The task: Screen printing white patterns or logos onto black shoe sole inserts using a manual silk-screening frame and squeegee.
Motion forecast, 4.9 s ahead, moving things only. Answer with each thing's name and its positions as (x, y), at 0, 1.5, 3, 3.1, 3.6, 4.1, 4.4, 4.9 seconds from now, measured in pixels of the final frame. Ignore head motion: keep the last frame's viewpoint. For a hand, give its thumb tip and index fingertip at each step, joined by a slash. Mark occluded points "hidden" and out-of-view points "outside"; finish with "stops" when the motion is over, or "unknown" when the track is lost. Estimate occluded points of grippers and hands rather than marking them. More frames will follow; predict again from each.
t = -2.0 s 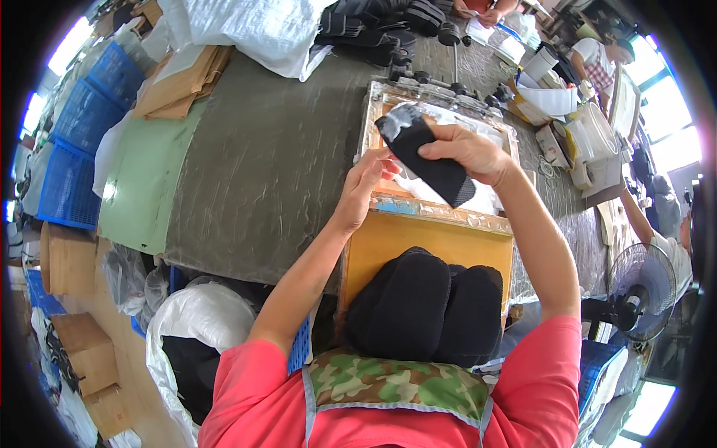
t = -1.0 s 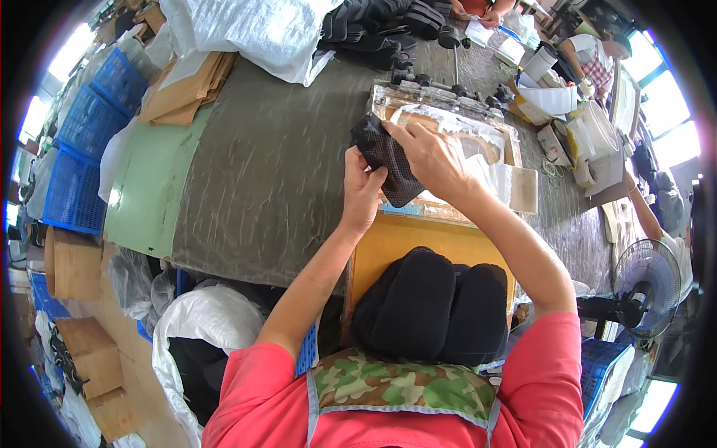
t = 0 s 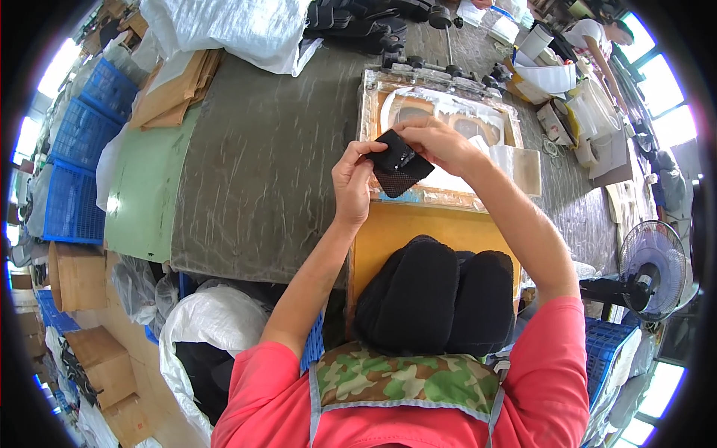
black mesh fabric scrap: (398, 164) (464, 109) (462, 94) (461, 92) (462, 92) (456, 96) (465, 95) (503, 120)
left hand: (371, 164)/(380, 147) (387, 155)/(384, 144) (384, 170)/(395, 157) (384, 170)/(395, 158) (383, 171)/(396, 161) (382, 171)/(398, 161) (384, 171)/(400, 160) (380, 170)/(394, 158)
right hand: (396, 133)/(390, 141) (467, 116)/(464, 106) (459, 88)/(463, 91) (459, 87)/(463, 91) (458, 86)/(463, 95) (461, 92)/(470, 96) (466, 90)/(473, 98) (509, 110)/(498, 114)

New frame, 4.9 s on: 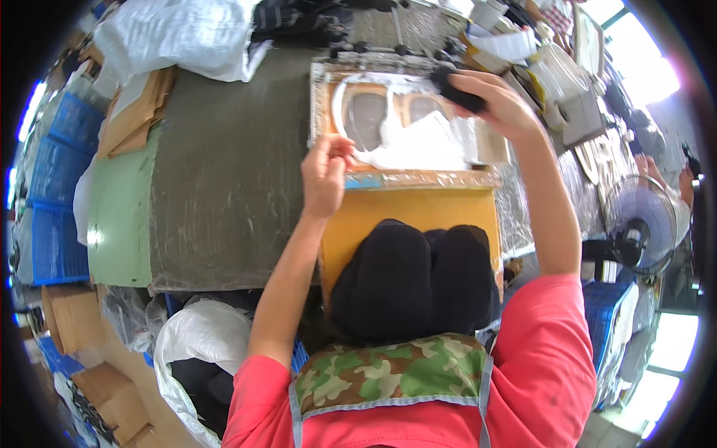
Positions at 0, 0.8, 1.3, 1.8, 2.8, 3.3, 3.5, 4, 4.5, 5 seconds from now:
wooden silk-screen frame: (400, 125) (400, 125) (400, 125) (400, 125) (401, 128) (441, 91) (428, 88) stops
wooden squeegee: (485, 141) (485, 141) (451, 115) (435, 141) (404, 46) stops
black shoe insert: hidden hidden hidden hidden hidden (433, 136) (433, 136) (427, 138) (498, 162) (505, 179)
left hand: (336, 160)/(348, 146) (327, 173)/(330, 150) (332, 177)/(333, 163) (331, 181)/(335, 168) (333, 190)/(331, 162) (280, 95)/(285, 66) (305, 127)/(311, 117) (345, 124)/(340, 104) (334, 121)/(335, 102) (328, 115)/(325, 110)
right hand: (461, 79)/(452, 85) (541, 196)/(544, 184) (466, 117)/(465, 101) (456, 135)/(444, 126) (432, 50)/(429, 37) (477, 136)/(473, 128) (442, 124)/(448, 120) (435, 122)/(444, 120) (513, 163)/(520, 146) (515, 179)/(524, 160)

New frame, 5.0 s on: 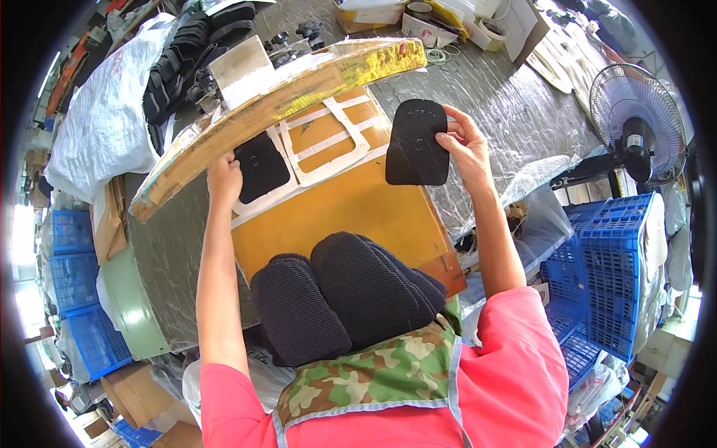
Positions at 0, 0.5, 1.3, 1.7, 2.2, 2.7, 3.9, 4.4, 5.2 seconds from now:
black shoe insert: (418, 143) (443, 132) (406, 141) stops
black shoe insert: (260, 168) (201, 231) (190, 241) (197, 253) stops
black shoe insert: hidden hidden hidden hidden (356, 292) (321, 139) (308, 142) stops
black shoe insert: hidden hidden hidden hidden hidden (300, 318) (221, 298) (309, 319) (252, 189)
left hand: (228, 166)/(227, 162) (194, 237)/(171, 216) (180, 246)/(155, 230) (179, 259)/(158, 248) (282, 314)/(279, 272) (285, 306)/(267, 279) (192, 269)/(186, 248) (286, 288)/(280, 281) (222, 166)/(220, 149)
right hand: (434, 135)/(439, 107) (455, 114)/(460, 94) (366, 287)/(367, 228) (361, 273)/(367, 213) (375, 269)/(367, 258) (319, 119)/(323, 96) (297, 146)/(289, 117) (297, 161)/(288, 122) (292, 149)/(291, 112)

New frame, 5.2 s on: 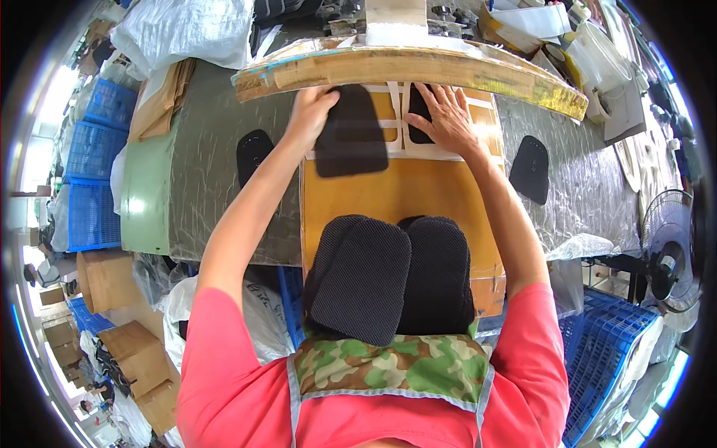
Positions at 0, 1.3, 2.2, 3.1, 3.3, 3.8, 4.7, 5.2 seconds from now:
wooden silk-screen frame: (412, 67) (412, 67) (412, 67) (391, 105) stops
wooden squeegee: (397, 20) (397, 20) (397, 20) (397, 20) (387, 42) (353, 58) (407, 88) (438, 109)
black shoe insert: (351, 131) (363, 113) stops
left hand: (332, 94)/(334, 76) (394, 126)/(388, 89) (370, 107)/(368, 81) (294, 170)/(307, 158) (314, 176)/(318, 165) (316, 175)/(320, 165) (312, 177)/(316, 169) (311, 177)/(315, 170)
right hand: (404, 114)/(416, 80) (408, 121)/(419, 81) (416, 113)/(426, 86) (497, 40)/(494, 27) (406, 43)/(407, 11) (376, 63)/(369, 58) (429, 88)/(418, 79) (461, 105)/(452, 96)

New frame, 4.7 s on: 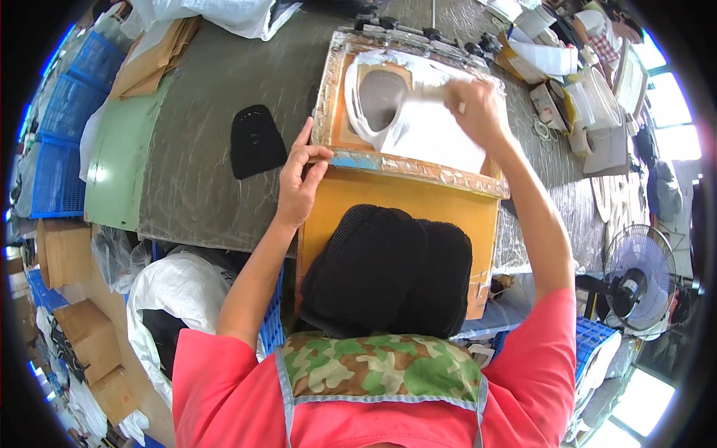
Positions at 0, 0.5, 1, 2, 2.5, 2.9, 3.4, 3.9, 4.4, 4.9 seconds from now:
wooden silk-screen frame: (410, 114) (410, 114) (454, 89) (450, 74) stops
wooden squeegee: (431, 96) (456, 122) (460, 36) stops
black shoe insert: (454, 126) (454, 126) (454, 126) (462, 130) (532, 161) (517, 189) (514, 185) (522, 187) stops
black shoe insert: (387, 115) (387, 115) (387, 115) (388, 109) (387, 109) (346, 104) (223, 148) (268, 138) (261, 133) (252, 130)
black shoe insert: hidden hidden hidden hidden hidden hidden hidden hidden (438, 276) (465, 144)
left hand: (319, 165)/(324, 158) (317, 165)/(323, 158) (298, 73)/(312, 50) (353, 91)/(356, 75) (348, 90)/(347, 82) (306, 86)/(305, 79) (203, 149)/(198, 134) (257, 144)/(258, 124) (256, 166)/(272, 141) (257, 153)/(267, 134)
right hand: (447, 100)/(439, 90) (474, 122)/(467, 112) (572, 88)/(572, 80) (453, 117)/(456, 108) (526, 152)/(535, 140) (525, 188)/(535, 177) (517, 183)/(537, 175) (518, 197)/(536, 182) (457, 261)/(458, 240) (482, 118)/(483, 116)

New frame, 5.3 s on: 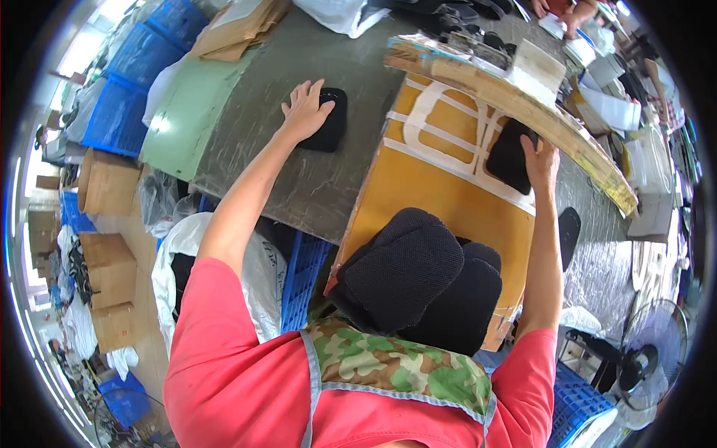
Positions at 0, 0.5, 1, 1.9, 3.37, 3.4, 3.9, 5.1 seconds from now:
black shoe insert: (324, 119) (331, 111) (324, 114) (312, 122) (341, 113) stops
black shoe insert: (512, 156) (501, 153) (505, 150) (497, 152) (503, 151) (503, 152) (497, 152) (497, 147)
black shoe insert: hidden hidden hidden hidden (393, 269) (393, 269) (396, 277) (414, 162)
left hand: (330, 105)/(318, 80) (343, 103)/(337, 81) (326, 144)/(333, 120) (319, 154)/(301, 119) (322, 131)/(330, 109) (342, 140)/(353, 116) (402, 259)/(431, 220) (413, 142)/(429, 124)
right hand: (523, 135)/(537, 125) (510, 150)/(524, 133) (512, 154)/(520, 130) (338, 161)/(337, 111) (517, 154)/(522, 135) (512, 152)/(520, 133) (485, 143)/(501, 119) (474, 161)/(496, 121)

